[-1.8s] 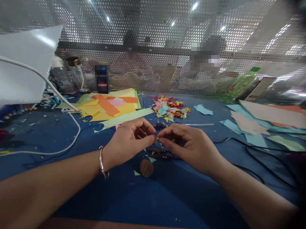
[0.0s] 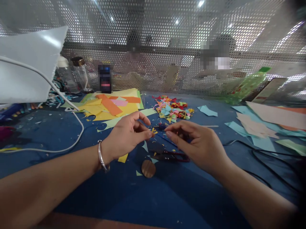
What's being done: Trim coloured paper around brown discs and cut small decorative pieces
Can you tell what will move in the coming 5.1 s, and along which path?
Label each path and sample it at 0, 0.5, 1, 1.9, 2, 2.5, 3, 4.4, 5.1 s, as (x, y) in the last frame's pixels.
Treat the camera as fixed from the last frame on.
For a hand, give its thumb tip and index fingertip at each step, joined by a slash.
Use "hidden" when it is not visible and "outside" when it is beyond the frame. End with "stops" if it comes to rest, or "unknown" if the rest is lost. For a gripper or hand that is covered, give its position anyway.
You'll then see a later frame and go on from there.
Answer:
small curled yellow paper piece: (154, 132) (142, 147) stops
left hand: (154, 135)/(149, 127) (140, 146)/(141, 143) (136, 130)/(136, 128) (124, 124)/(123, 120) (124, 127)/(122, 123) (131, 125)/(131, 122) (155, 140)/(162, 133) (154, 140)/(165, 138) (156, 146)/(169, 141)
right hand: (168, 133)/(165, 135) (168, 135)/(165, 138) (163, 147)/(161, 151) (157, 166)/(155, 171) (157, 164)/(155, 168) (160, 148)/(159, 153) (159, 138)/(161, 143) (160, 139)/(162, 144) (159, 144)/(162, 145)

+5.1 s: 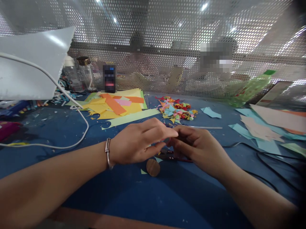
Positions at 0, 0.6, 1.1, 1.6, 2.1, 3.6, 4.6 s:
pink and blue folded paper flower: (165, 137) (165, 138) (165, 138) (163, 139) (165, 140) (162, 141) (153, 141)
left hand: (163, 143)/(177, 139) (166, 142)/(166, 126) (165, 143)/(165, 128) (160, 139)/(166, 132) (165, 142)/(163, 136) (164, 138)/(159, 133) (158, 131)/(156, 130)
right hand: (166, 141)/(168, 143) (169, 142)/(165, 144) (171, 142)/(166, 145) (171, 143)/(167, 146) (170, 143)/(166, 146) (168, 144)/(164, 146) (157, 142)/(155, 141)

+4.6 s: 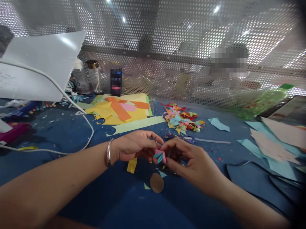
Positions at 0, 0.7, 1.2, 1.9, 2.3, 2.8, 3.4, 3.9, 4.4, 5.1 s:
pink and blue folded paper flower: (160, 157) (171, 146) (170, 147) (170, 147) (170, 145) (171, 145) (172, 145) (172, 146) stops
left hand: (166, 148)/(163, 145) (168, 146)/(166, 142) (168, 144)/(164, 141) (162, 144)/(166, 147) (164, 145)/(165, 148) (164, 148)/(171, 150) (165, 149)/(171, 151) (164, 148)/(171, 148) (164, 148)/(171, 148) (170, 150)/(166, 148)
right hand: (164, 159)/(162, 158) (173, 149)/(172, 149) (172, 151)/(169, 149) (171, 150)/(169, 150) (172, 150)/(169, 149) (174, 149)/(170, 147) (173, 149)/(170, 148) (174, 150)/(170, 148) stops

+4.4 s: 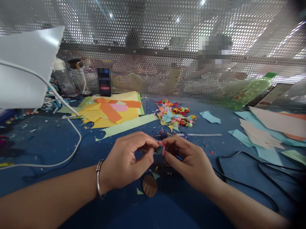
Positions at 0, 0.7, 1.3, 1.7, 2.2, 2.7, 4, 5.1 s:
pink and blue folded paper flower: (161, 148) (160, 149) (157, 154) (157, 159) (155, 156) (156, 159) (149, 137) (150, 134)
blue hot glue gun: (178, 135) (178, 135) (178, 135) (178, 135) (178, 135) (178, 135) (183, 139) (213, 126)
left hand: (152, 151)/(160, 151) (159, 153)/(155, 151) (152, 157)/(155, 157) (153, 160)/(155, 161) (150, 157)/(154, 158) (151, 160)/(154, 161) (147, 137)/(145, 134) (151, 138)/(144, 133)
right hand: (164, 152)/(160, 150) (162, 152)/(159, 152) (160, 155)/(158, 157) (161, 158)/(158, 161) (159, 156)/(155, 158) (162, 160)/(157, 162) (181, 147)/(190, 146) (205, 134)/(201, 140)

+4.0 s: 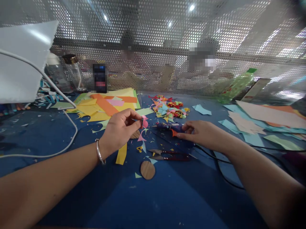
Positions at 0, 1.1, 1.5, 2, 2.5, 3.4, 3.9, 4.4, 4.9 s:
pink and blue folded paper flower: (144, 123) (146, 119) (145, 119) (146, 122) (146, 122) (146, 123) (141, 112) (146, 118) (146, 118)
blue hot glue gun: (177, 128) (202, 107) (189, 115) (187, 119) (188, 119) (187, 119) (182, 119) (177, 120) (173, 121)
left hand: (143, 123)/(141, 121) (147, 123)/(140, 119) (146, 123)/(141, 121) (148, 125)/(142, 123) (148, 126)/(142, 124) (146, 126)/(142, 124) (139, 116)/(137, 115) (143, 122)/(141, 120) (143, 122)/(142, 120)
right hand: (175, 134)/(183, 134) (195, 112)/(192, 120) (176, 128)/(192, 141) (175, 130)/(184, 138) (174, 130)/(179, 137) (174, 130)/(177, 135) unknown

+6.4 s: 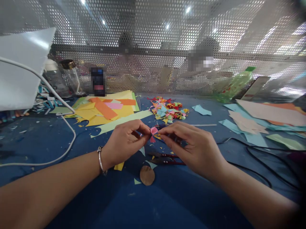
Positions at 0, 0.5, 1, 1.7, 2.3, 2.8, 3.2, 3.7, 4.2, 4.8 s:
small curled yellow paper piece: (158, 136) (157, 137) (155, 133) (156, 137) (156, 134) (152, 126) hidden hidden hidden hidden
pink and blue folded paper flower: (153, 134) (154, 134) (152, 129) (155, 132) (153, 130) (149, 125) (156, 122) hidden hidden hidden
left hand: (149, 136)/(150, 137) (148, 137)/(151, 138) (145, 133)/(149, 133) (149, 136)/(152, 136) (147, 134)/(150, 134) (145, 128)/(147, 128) (152, 120)/(153, 120) (164, 100)/(166, 101) (139, 136)/(140, 131) (134, 137)/(133, 130)
right hand: (164, 136)/(159, 137) (162, 136)/(157, 137) (160, 132)/(156, 129) (155, 136)/(157, 139) (154, 136)/(155, 136) (154, 148)/(154, 149) (157, 160)/(154, 162) (160, 161)/(154, 162) (157, 160)/(155, 161) (170, 162)/(172, 163)

